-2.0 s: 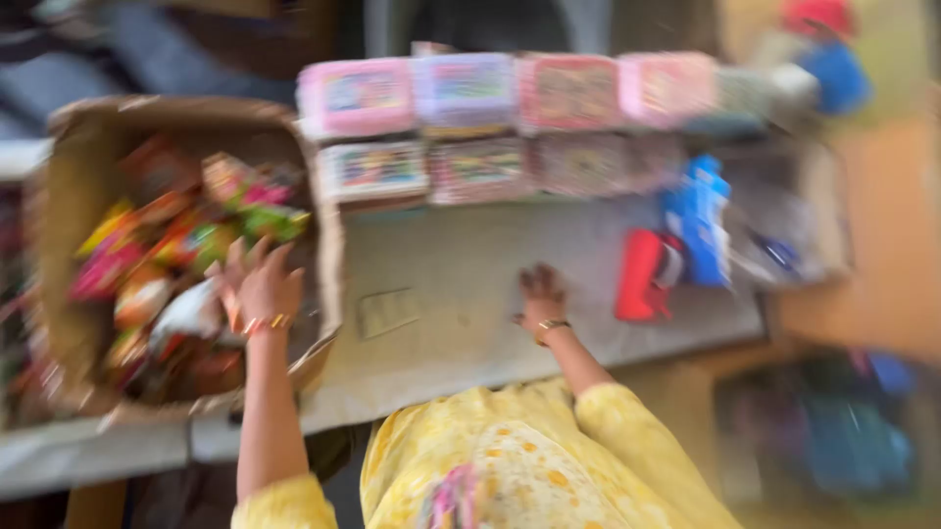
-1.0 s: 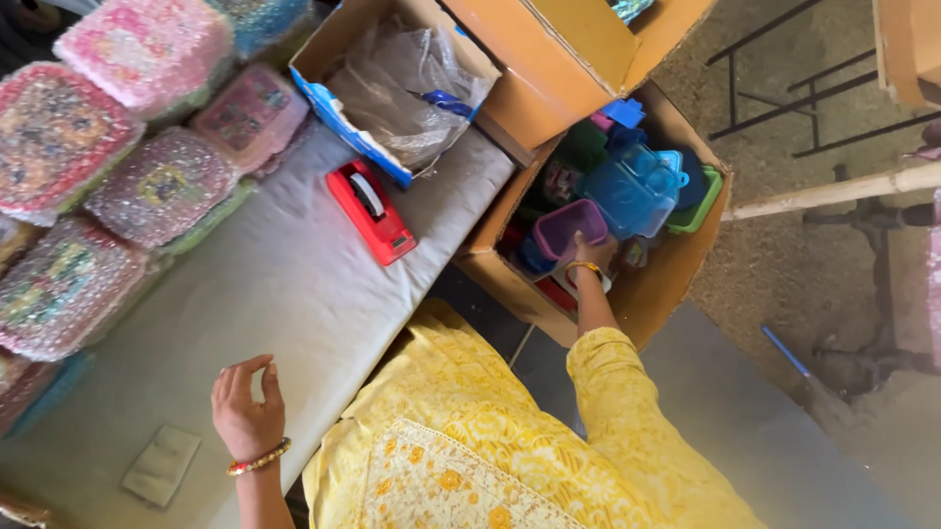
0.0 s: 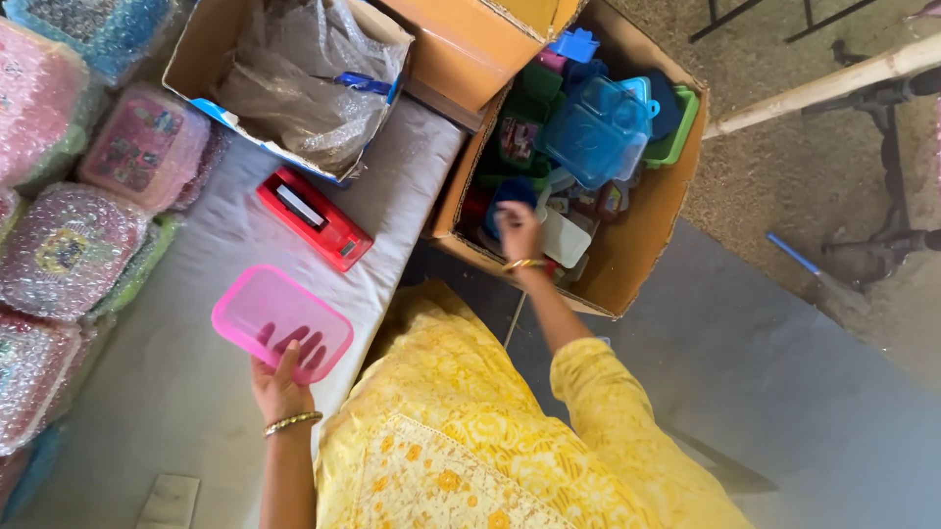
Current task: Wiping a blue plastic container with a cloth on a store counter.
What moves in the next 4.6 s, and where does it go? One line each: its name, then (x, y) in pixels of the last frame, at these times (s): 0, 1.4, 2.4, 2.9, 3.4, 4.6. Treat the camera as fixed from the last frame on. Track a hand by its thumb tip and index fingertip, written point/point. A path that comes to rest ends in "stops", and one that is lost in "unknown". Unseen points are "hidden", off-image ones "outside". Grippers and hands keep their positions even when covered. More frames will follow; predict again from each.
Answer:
blue plastic container with picture lid: (623, 104) (623, 104) (623, 104) (623, 104) (635, 118) (222, 411)
pink translucent container: (282, 323) (341, 296) (353, 294) (369, 288) (475, 245) (486, 274)
large translucent blue container: (591, 138) (591, 138) (591, 138) (594, 109) (508, 220) (508, 220)
dark blue round container: (512, 201) (546, 202) (546, 202) (546, 202) (546, 202) hidden
left hand: (295, 345)/(269, 326) (333, 324)/(315, 305) (345, 320)/(327, 302) (355, 313)/(343, 298) (456, 281)/(431, 238) (257, 394)/(210, 379)
right hand: (500, 212)/(501, 203) (522, 253)/(535, 234) (582, 257)/(598, 231) (597, 171)/(607, 176) (617, 161)/(659, 144) (302, 359)/(310, 361)

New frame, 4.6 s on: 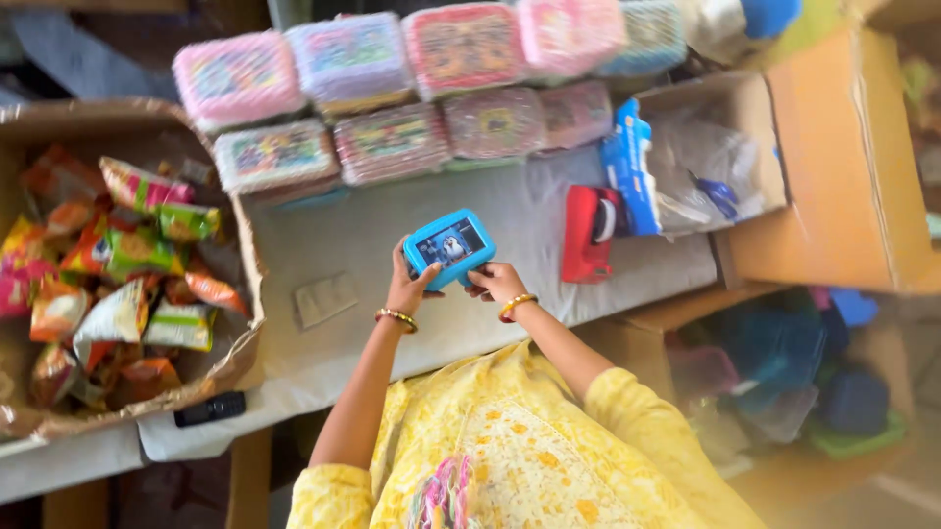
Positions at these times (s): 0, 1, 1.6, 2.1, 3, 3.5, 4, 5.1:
blue plastic container with picture lid: (448, 248) (378, 229) (378, 229) (383, 227) (385, 227) (387, 226) (395, 218) (397, 223)
small white cloth: (326, 298) hidden (381, 273) (372, 210) (399, 200) (356, 212) (340, 229) (397, 225)
left hand: (439, 267)/(409, 237) (340, 301)/(296, 264) (403, 295)/(359, 263) (398, 255)/(345, 217) (398, 263)/(350, 218) (399, 260)/(354, 224) (399, 256)/(353, 225) (400, 259)/(360, 215)
right hand: (468, 274)/(467, 281) (444, 268)/(445, 263) (390, 280)/(390, 258) (394, 227)/(373, 209) (420, 218)/(403, 204) (381, 216)/(361, 208) (354, 228)/(342, 218) (411, 238)/(396, 223)

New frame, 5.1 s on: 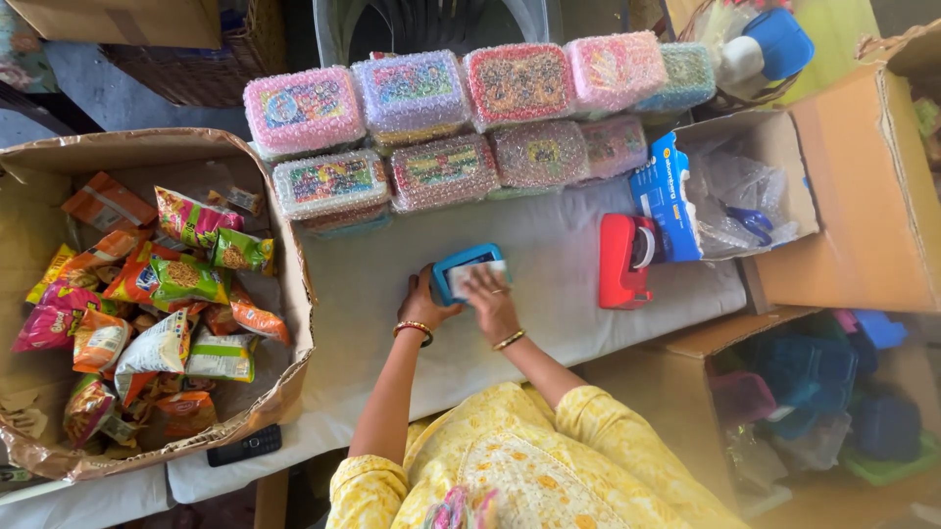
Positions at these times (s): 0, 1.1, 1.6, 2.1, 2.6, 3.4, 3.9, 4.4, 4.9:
blue plastic container with picture lid: (469, 275) (452, 277) (453, 263) (456, 266) (463, 267) (448, 278) (459, 278) (451, 273) (434, 279)
small white cloth: (473, 276) (459, 263) (418, 279) (419, 286) (495, 241) (452, 255) (475, 248) (480, 230) (454, 262)
left hand: (461, 310)/(432, 263) (450, 294)/(423, 259) (441, 282)/(427, 270) (445, 288)/(432, 273) (456, 297)/(429, 260) (462, 292)/(435, 274) (464, 298)/(426, 259) (436, 295)/(437, 264) (418, 307)/(415, 275)
right hand: (476, 291)/(466, 275) (462, 276)/(450, 262) (428, 291)/(410, 278) (429, 299)/(413, 285) (497, 254)/(494, 242) (463, 267)/(457, 247) (484, 254)/(474, 253) (487, 236)/(484, 229) (460, 275)/(452, 266)

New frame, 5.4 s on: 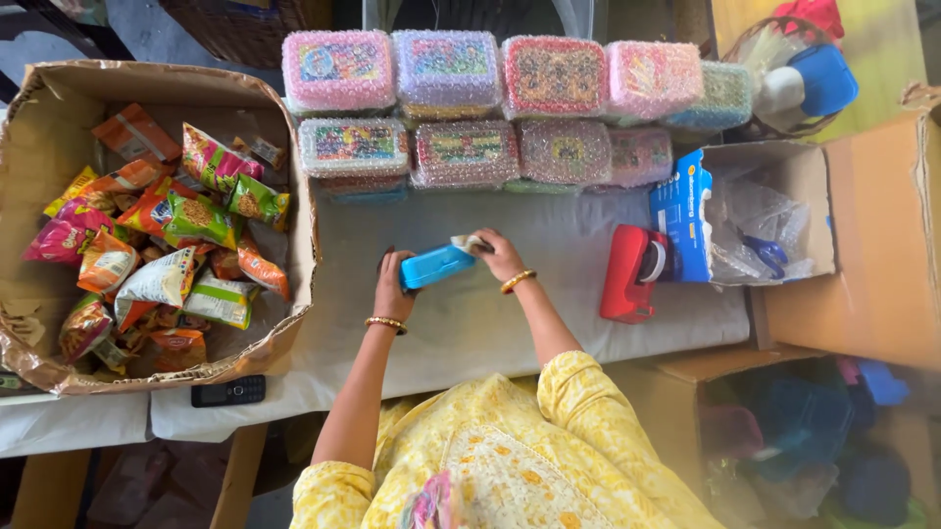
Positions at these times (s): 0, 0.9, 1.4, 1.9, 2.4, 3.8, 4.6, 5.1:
blue plastic container with picture lid: (437, 266) (467, 259) (466, 262) (452, 266) (452, 268) (459, 265) stops
small white cloth: (468, 242) (483, 238) (487, 239) (460, 247) (451, 238) (451, 275) (474, 243) (477, 255)
left hand: (423, 288)/(413, 258) (463, 284)/(447, 253) (460, 292)/(440, 255) (456, 296)/(413, 245) (460, 313)/(422, 245) stops
right hand: (468, 252)/(467, 245) (490, 245)/(484, 228) (491, 254)/(486, 260) (469, 259)/(464, 241) (459, 254)/(447, 237) (457, 293)/(452, 278) (478, 257)/(477, 244) (480, 266)/(479, 253)

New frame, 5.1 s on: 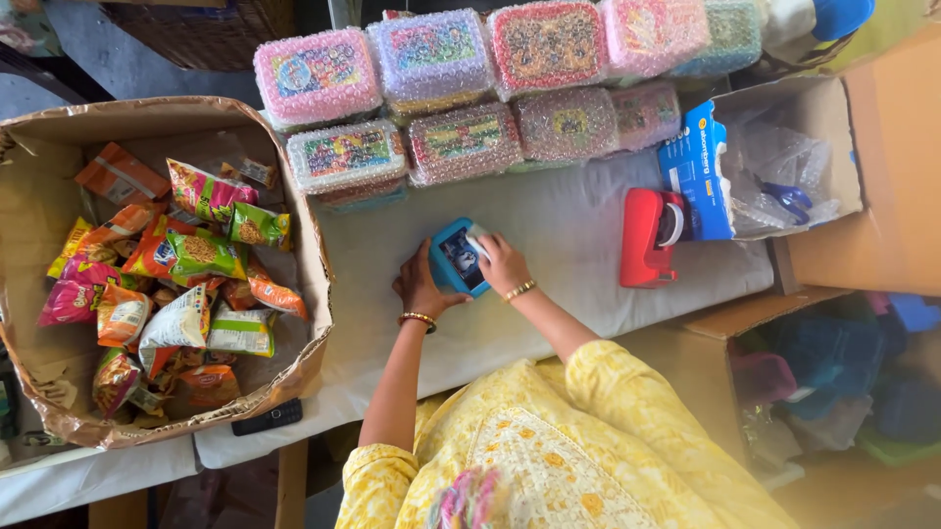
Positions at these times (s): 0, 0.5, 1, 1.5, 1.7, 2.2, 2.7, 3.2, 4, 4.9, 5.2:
blue plastic container with picture lid: (463, 257) (464, 258) (463, 256) (454, 266) (470, 274) (468, 262) (497, 260) (494, 286) (479, 281) (502, 303) (491, 298)
small white cloth: (478, 242) (476, 257) (463, 269) (494, 258) (495, 235) (502, 235) (540, 227) (525, 246) hidden (514, 245) (522, 266)
left hand: (470, 307)/(424, 240) (468, 307)/(425, 241) (467, 304)/(421, 241) (447, 256)/(428, 250) (462, 263)/(448, 255) (460, 251)/(435, 235) (488, 262)/(437, 212) (492, 296)/(474, 256) (469, 275)/(457, 242) (505, 305)/(475, 255) (494, 297)/(461, 253)
right hand: (483, 254)/(479, 240) (484, 275)/(477, 260) (470, 287)/(462, 275) (499, 267)/(498, 268) (502, 247)/(495, 242) (504, 255)/(498, 240) (525, 243)/(516, 221) (538, 257)/(517, 228) (506, 281)/(492, 242) (521, 232)/(518, 211) (532, 253)/(507, 238)

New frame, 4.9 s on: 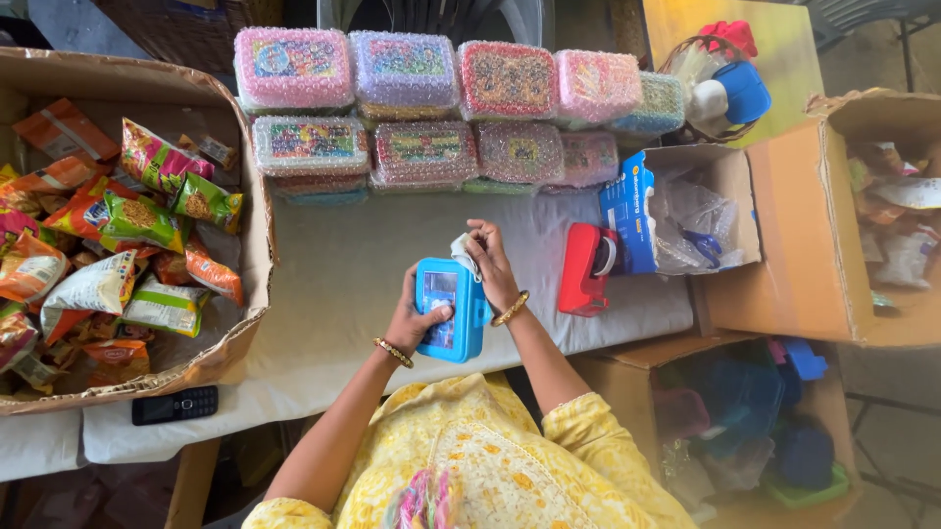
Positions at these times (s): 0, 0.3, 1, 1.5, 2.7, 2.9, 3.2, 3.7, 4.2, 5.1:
blue plastic container with picture lid: (448, 309) (438, 301) (458, 292) (443, 300) (424, 281) (422, 295) (419, 276) (431, 274) (459, 273) (449, 275)
small white cloth: (465, 254) (471, 272) (498, 278) (477, 303) (413, 283) (422, 267) (447, 275) hidden hidden (467, 265)
left hand: (451, 308)/(428, 262) (441, 300)/(414, 259) (443, 306)/(424, 270) (427, 305)/(422, 253) (381, 276)/(401, 256) (391, 271)/(418, 259) (377, 275)/(411, 261) (407, 263)/(438, 247) (430, 256)/(453, 242) (409, 276)/(438, 259)
right hand: (473, 241)/(471, 224) (481, 260)/(459, 247) (494, 266)/(488, 237) (464, 293)/(450, 283) (386, 326)/(371, 270) (407, 269)/(399, 223) (422, 329)/(416, 274) (477, 305)/(474, 256) (488, 267)/(481, 220) (459, 333)/(447, 281)

